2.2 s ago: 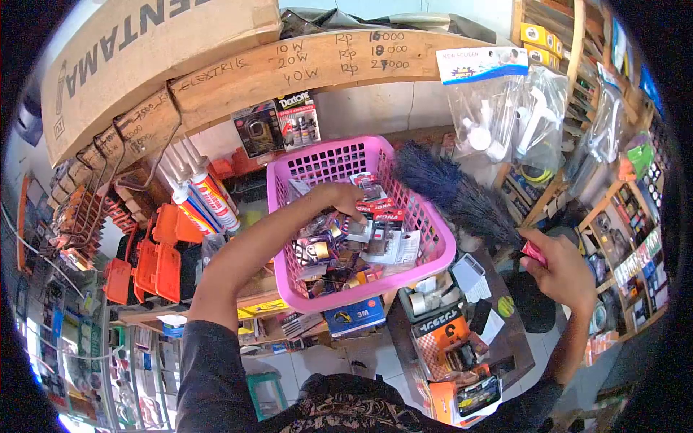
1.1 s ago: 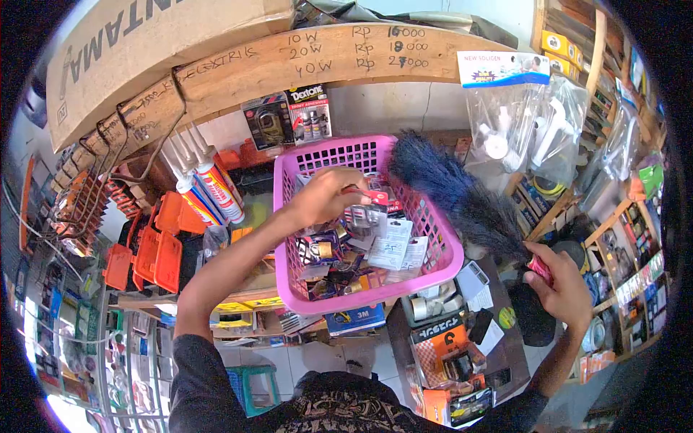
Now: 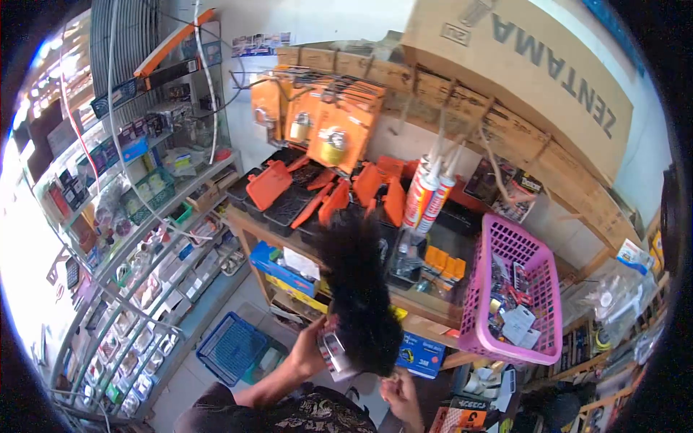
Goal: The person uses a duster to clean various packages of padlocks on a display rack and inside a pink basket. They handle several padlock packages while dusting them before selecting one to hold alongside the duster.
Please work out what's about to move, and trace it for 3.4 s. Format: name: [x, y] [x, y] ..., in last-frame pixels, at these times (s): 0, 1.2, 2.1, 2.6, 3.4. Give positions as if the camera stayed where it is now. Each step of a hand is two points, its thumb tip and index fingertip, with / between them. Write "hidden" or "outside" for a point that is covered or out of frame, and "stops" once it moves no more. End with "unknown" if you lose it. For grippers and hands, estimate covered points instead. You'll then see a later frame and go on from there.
black and blue feather duster: [360, 298] [292, 310] [288, 322] [282, 306] [254, 314]
red and white HONA padlock package: [337, 351] [262, 328] [281, 351] [282, 346] [264, 297]
left hand: [322, 316]/[338, 319] [237, 293]/[269, 300] [278, 333]/[288, 320] [269, 312]/[287, 324] [231, 295]/[249, 282]
right hand: [383, 389]/[383, 376] [320, 374]/[325, 386] [338, 374]/[347, 383] [335, 359]/[346, 369] [292, 371]/[299, 380]

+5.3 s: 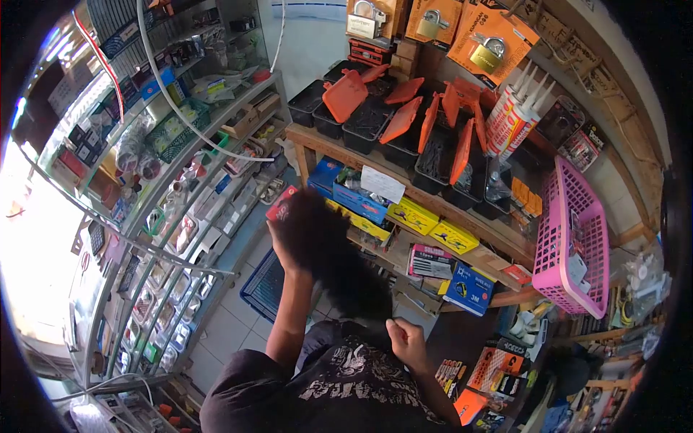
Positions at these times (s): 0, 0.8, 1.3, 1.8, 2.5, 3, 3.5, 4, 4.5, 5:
black and blue feather duster: [339, 260] [353, 236] [310, 240] [326, 232] [341, 245] [339, 250] [347, 260] [351, 252] [345, 256] [419, 271]
red and white HONA padlock package: [286, 212] [333, 260] [325, 266] [317, 272] [314, 256] [305, 251] [298, 243] [310, 243] [319, 248] [340, 245]
left hand: [295, 219]/[296, 197] [313, 230]/[343, 225] [351, 274]/[354, 262] [286, 254]/[321, 241] [300, 237]/[327, 225] [294, 235]/[311, 216] [286, 227]/[306, 210] [288, 224]/[316, 208] [300, 232]/[319, 221] [303, 226]/[333, 214]
right hand: [388, 324]/[395, 335] [395, 305]/[404, 316] [366, 302]/[377, 289] [369, 298]/[371, 306] [375, 315]/[377, 320] [378, 319]/[381, 329] [389, 324]/[393, 335] [392, 319]/[392, 330] [382, 318]/[380, 325] [472, 339]/[467, 339]

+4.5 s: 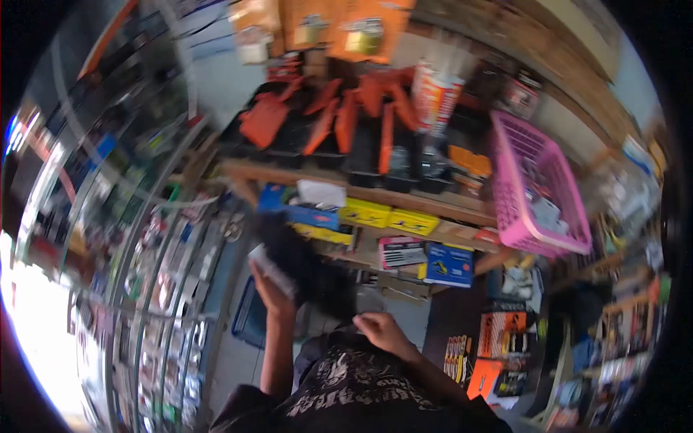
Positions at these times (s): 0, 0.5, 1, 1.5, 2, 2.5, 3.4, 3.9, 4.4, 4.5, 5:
black and blue feather duster: [306, 271] [376, 266] [558, 183] [549, 194] [549, 194] [549, 194] [549, 194] [549, 194] [549, 194] [549, 194] [559, 199]
red and white HONA padlock package: [273, 271] [285, 261] [314, 266] [345, 258] [451, 111] [439, 66] [434, 62] [417, 26] stops
left hand: [255, 260]/[270, 246] [255, 254]/[280, 235] [280, 246]/[315, 237] [320, 231]/[340, 224] [448, 111]/[426, 63] [398, 34]/[391, 12] [411, 45]/[387, 11] [416, 47]/[394, 17] [440, 67]/[407, 23] [462, 91]/[432, 37] [571, 187]/[565, 172]
right hand: [357, 319]/[359, 326] [449, 316]/[447, 317] [574, 221]/[580, 216] [423, 290]/[427, 252] [459, 164]/[457, 142] [453, 102]/[437, 94] [458, 82]/[438, 76] [424, 43]/[415, 45] [439, 85]/[440, 75] [478, 140]/[472, 114] [587, 236]/[587, 225]

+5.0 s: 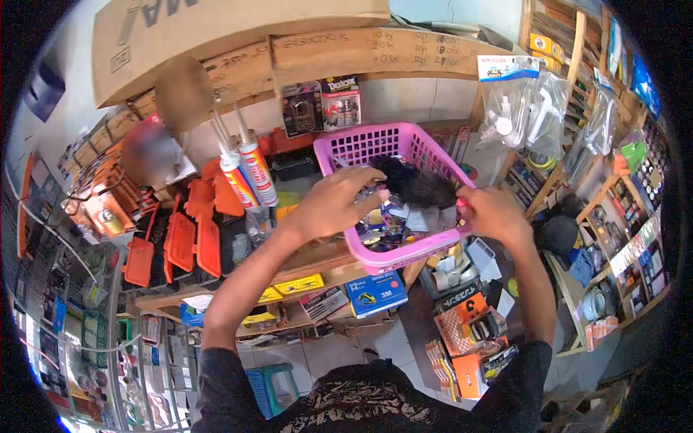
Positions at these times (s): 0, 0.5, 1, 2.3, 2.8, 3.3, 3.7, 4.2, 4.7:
black and blue feather duster: [422, 188] [459, 157] [460, 153] [474, 158] [463, 148] [478, 171] [290, 300] [269, 327] [265, 339]
red and white HONA padlock package: hidden [432, 218] [432, 182] [297, 250] [291, 287] [284, 306] [257, 328] [277, 362] [232, 374]
left hand: [385, 195]/[379, 176] [419, 238]/[440, 199] [420, 191]/[431, 157] [265, 253]/[287, 232] [253, 295]/[284, 267] [253, 307]/[282, 282] [236, 317]/[249, 304] [249, 352]/[271, 349] [206, 367]/[223, 359]
right hand: [470, 213]/[466, 200] [519, 199]/[516, 182] [526, 200]/[522, 184] [526, 222]/[521, 212] [521, 218]/[518, 206] [520, 275]/[511, 257] [368, 352]/[365, 338] [342, 366]/[339, 354] [342, 369]/[339, 359]

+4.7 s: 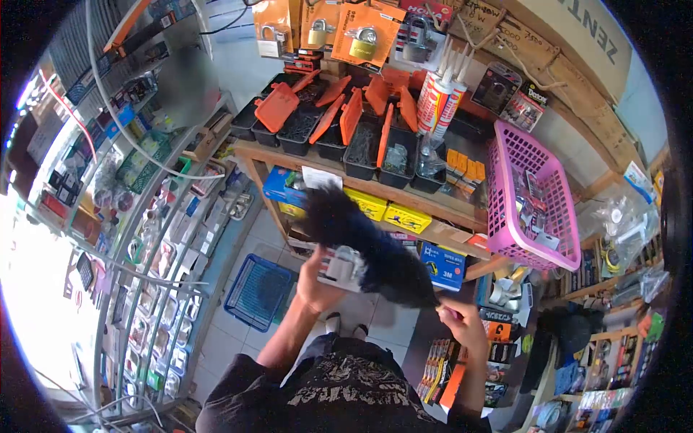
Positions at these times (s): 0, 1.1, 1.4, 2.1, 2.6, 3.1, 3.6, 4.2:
black and blue feather duster: [368, 249] [355, 242] [339, 235] [315, 257] [314, 256] [332, 230] [336, 222] [316, 255]
red and white HONA padlock package: [343, 265] [323, 242] [308, 240] [313, 225] [340, 228] [323, 229] [306, 229] [315, 222]
left hand: [316, 244]/[345, 245] [301, 236]/[327, 223] [312, 243]/[327, 222] [314, 252]/[320, 241] [323, 239]/[331, 227] [310, 239]/[319, 232] [294, 229]/[327, 213] [264, 231]/[287, 211]
right hand: [440, 311]/[439, 301] [406, 317]/[402, 317] [390, 311]/[388, 315] [382, 315]/[378, 314] [400, 292]/[405, 298] [405, 296]/[406, 306] [385, 286]/[382, 280] [380, 306]/[381, 309]

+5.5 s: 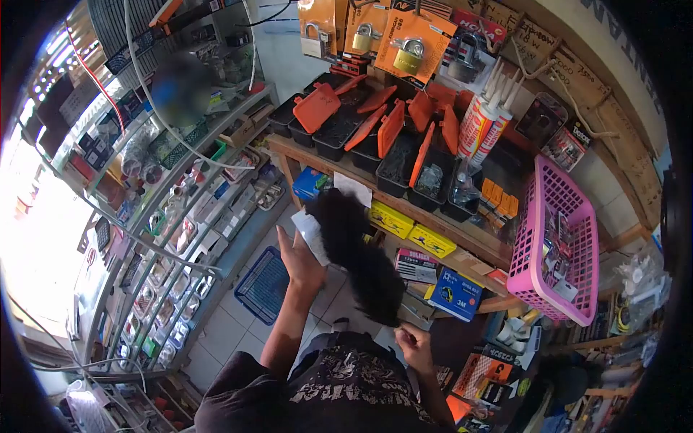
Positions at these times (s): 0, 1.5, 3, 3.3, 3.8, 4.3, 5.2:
black and blue feather duster: [360, 257] [571, 253] [571, 253] [571, 253] [571, 253] [571, 253] [604, 291]
red and white HONA padlock package: [312, 235] [362, 245] [472, 86] [471, 61] [467, 54] stops
left hand: [280, 225]/[312, 207] [347, 240]/[358, 223] [424, 95]/[442, 52] [423, 91]/[445, 50] [429, 96]/[446, 58] [497, 223]/[526, 202] [550, 303]/[572, 303]
right hand: [399, 332]/[398, 334] [492, 285]/[507, 251] [504, 98]/[484, 84] [495, 69]/[480, 63] [492, 89]/[505, 87] [585, 272]/[593, 262] [598, 359]/[609, 345]

